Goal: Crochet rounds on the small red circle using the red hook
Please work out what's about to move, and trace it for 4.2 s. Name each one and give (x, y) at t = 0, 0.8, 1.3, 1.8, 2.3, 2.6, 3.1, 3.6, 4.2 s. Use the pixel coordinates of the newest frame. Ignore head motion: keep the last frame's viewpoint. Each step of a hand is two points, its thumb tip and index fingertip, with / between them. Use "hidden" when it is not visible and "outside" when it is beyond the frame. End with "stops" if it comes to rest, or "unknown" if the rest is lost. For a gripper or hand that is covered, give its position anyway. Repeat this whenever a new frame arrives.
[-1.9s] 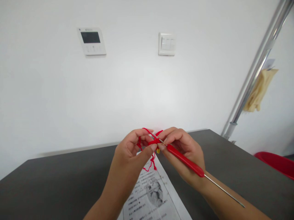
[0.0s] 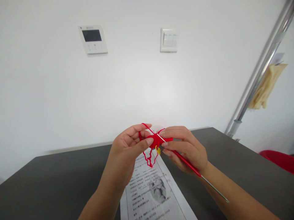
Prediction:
red-handled crochet hook: (186, 162) (199, 153) (194, 163) (184, 171) (186, 171) (188, 156) (176, 160) (176, 156) (180, 136)
small red crochet circle with yellow stitch marker: (155, 142) (153, 141) (152, 140) (150, 138) (152, 140) (156, 141) (156, 138) (146, 133) (146, 136)
left hand: (156, 137)/(151, 127) (153, 138)/(149, 128) (151, 136)/(148, 128) (147, 136)/(145, 127) (150, 139)/(155, 139) (152, 138)/(150, 126) (158, 134)/(152, 124) (143, 132)/(146, 121) (149, 132)/(147, 127)
right hand: (163, 149)/(160, 148) (171, 147)/(165, 152) (164, 150)/(157, 154) (161, 151)/(154, 150) (161, 152)/(156, 150) (163, 147)/(161, 147) (161, 147)/(155, 144) (157, 144)/(152, 142) (163, 133)/(159, 133)

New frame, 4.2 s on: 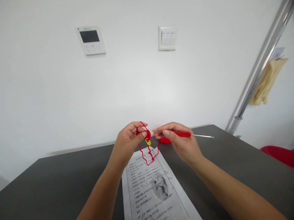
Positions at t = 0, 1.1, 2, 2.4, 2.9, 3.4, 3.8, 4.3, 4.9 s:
red-handled crochet hook: (180, 134) (185, 154) (180, 153) (183, 153) (194, 146) (196, 140) (192, 157) (191, 142) (194, 138)
small red crochet circle with yellow stitch marker: (147, 135) (153, 144) (152, 145) (150, 145) (143, 145) (149, 150) (153, 146) (153, 142) (153, 145)
left hand: (149, 131)/(148, 126) (156, 140)/(156, 128) (159, 141)/(161, 132) (154, 141)/(157, 128) (147, 139)/(153, 131) (157, 147)/(157, 139) (160, 143)/(158, 129) (155, 137)/(154, 128) (153, 139)/(153, 132)
right hand: (163, 132)/(160, 132) (163, 150)/(157, 150) (160, 149)/(156, 147) (162, 149)/(157, 147) (172, 147)/(166, 147) (182, 145)/(175, 144) (169, 153)/(160, 152) (170, 141)/(165, 141) (175, 140)/(170, 142)

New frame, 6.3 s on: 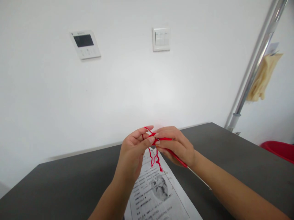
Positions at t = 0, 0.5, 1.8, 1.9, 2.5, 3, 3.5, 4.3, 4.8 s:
red-handled crochet hook: (177, 158) (176, 149) (179, 149) (178, 148) (172, 154) (185, 147) (189, 141) (181, 145) (179, 145)
small red crochet circle with yellow stitch marker: (153, 140) (144, 135) (148, 143) (148, 143) (148, 143) (136, 145) (141, 151) (150, 148) (148, 148)
left hand: (155, 136)/(152, 127) (142, 134)/(144, 124) (156, 139)/(153, 127) (156, 139)/(151, 126) (156, 142)/(158, 130) (138, 142)/(148, 128) (146, 150)/(153, 140) (157, 148)/(157, 131) (154, 143)/(153, 135)
right hand: (157, 148)/(154, 146) (156, 142)/(151, 141) (156, 145)/(151, 145) (156, 144)/(151, 145) (152, 147)/(150, 148) (164, 146)/(158, 146) (172, 146)/(168, 145) (161, 145)/(156, 145) (159, 146)/(154, 144)

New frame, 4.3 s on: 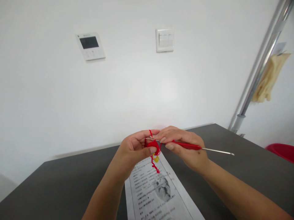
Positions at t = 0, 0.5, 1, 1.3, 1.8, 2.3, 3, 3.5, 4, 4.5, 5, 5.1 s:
red-handled crochet hook: (186, 146) (183, 146) (185, 143) (185, 145) (186, 142) (187, 142) (187, 141) (188, 144) (190, 140) (195, 140) (200, 147) (201, 149)
small red crochet circle with yellow stitch marker: (153, 148) (152, 148) (155, 142) (154, 144) (155, 144) (156, 144) (153, 145) (154, 144) (153, 145) (155, 148) (156, 147) (156, 145)
left hand: (161, 148)/(160, 132) (158, 143)/(156, 135) (159, 138)/(159, 129) (163, 145)/(158, 130) (155, 139)/(155, 132) (155, 140)/(155, 132) (151, 140)/(152, 131) (153, 141)/(153, 131) (152, 140)/(152, 132) (153, 143)/(155, 135) stops
right hand: (165, 146)/(160, 145) (163, 146)/(158, 144) (166, 140)/(162, 140) (164, 143)/(160, 142) (169, 141)/(165, 139) (168, 142)/(164, 141) (169, 142)/(164, 142) (168, 143)/(164, 142) (173, 141)/(168, 142) (177, 144)/(173, 148) (173, 146)/(172, 153) (172, 146)/(172, 153)

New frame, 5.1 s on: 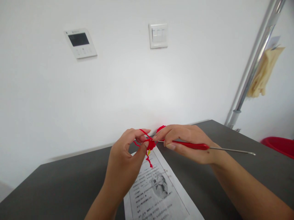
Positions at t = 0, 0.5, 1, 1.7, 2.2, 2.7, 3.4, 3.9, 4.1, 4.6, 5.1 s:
red-handled crochet hook: (194, 146) (189, 155) (189, 149) (179, 153) (179, 158) (168, 149) (169, 161) (172, 141) (172, 146) (174, 143) (175, 138)
small red crochet circle with yellow stitch marker: (151, 144) (147, 142) (147, 142) (151, 138) (152, 142) (145, 134) (143, 133) (144, 142) (144, 143) (146, 142) (147, 142)
left hand: (147, 141)/(150, 134) (144, 140)/(151, 139) (143, 141)/(151, 140) (144, 139)/(142, 128) (151, 137)/(147, 126) (139, 132)/(142, 123) (139, 132)/(145, 127) (147, 140)/(148, 134) (147, 140)/(149, 134) (150, 140)/(151, 131) (148, 136)/(149, 129)
right hand: (166, 144)/(165, 152) (163, 150)/(159, 155) (162, 146)/(159, 151) (157, 150)/(157, 145) (158, 150)/(152, 147) (151, 142)/(148, 141) (152, 146)/(147, 148) (154, 141)/(149, 140) (155, 144)/(146, 143) (154, 144)/(149, 145) (157, 138)/(153, 140)

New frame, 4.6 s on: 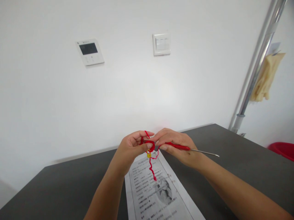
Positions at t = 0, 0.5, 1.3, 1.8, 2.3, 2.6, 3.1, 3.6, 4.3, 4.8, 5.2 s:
red-handled crochet hook: (179, 147) (180, 141) (176, 148) (177, 154) (180, 151) (186, 148) (185, 142) (187, 161) (188, 147) (192, 144) (195, 149)
small red crochet circle with yellow stitch marker: (151, 145) (151, 145) (153, 144) (151, 148) (149, 152) (140, 153) (141, 156) (152, 154) (153, 149) (153, 151) (153, 148)
left hand: (155, 144)/(155, 135) (153, 139)/(153, 133) (152, 139)/(140, 123) (154, 145)/(155, 130) (152, 149)/(157, 132) (143, 149)/(154, 132) (146, 153)/(154, 138) (157, 152)/(156, 132) (154, 144)/(155, 133) (153, 144)/(152, 131) (149, 143)/(150, 130)
right hand: (159, 147)/(154, 148) (163, 142)/(158, 144) (158, 144)/(153, 144) (155, 150)/(152, 149) (159, 153)/(155, 152) (166, 151)/(161, 150) (173, 146)/(169, 146) (164, 157)/(159, 161) (165, 149)/(165, 149) (170, 148)/(170, 149) (166, 147)/(167, 151)

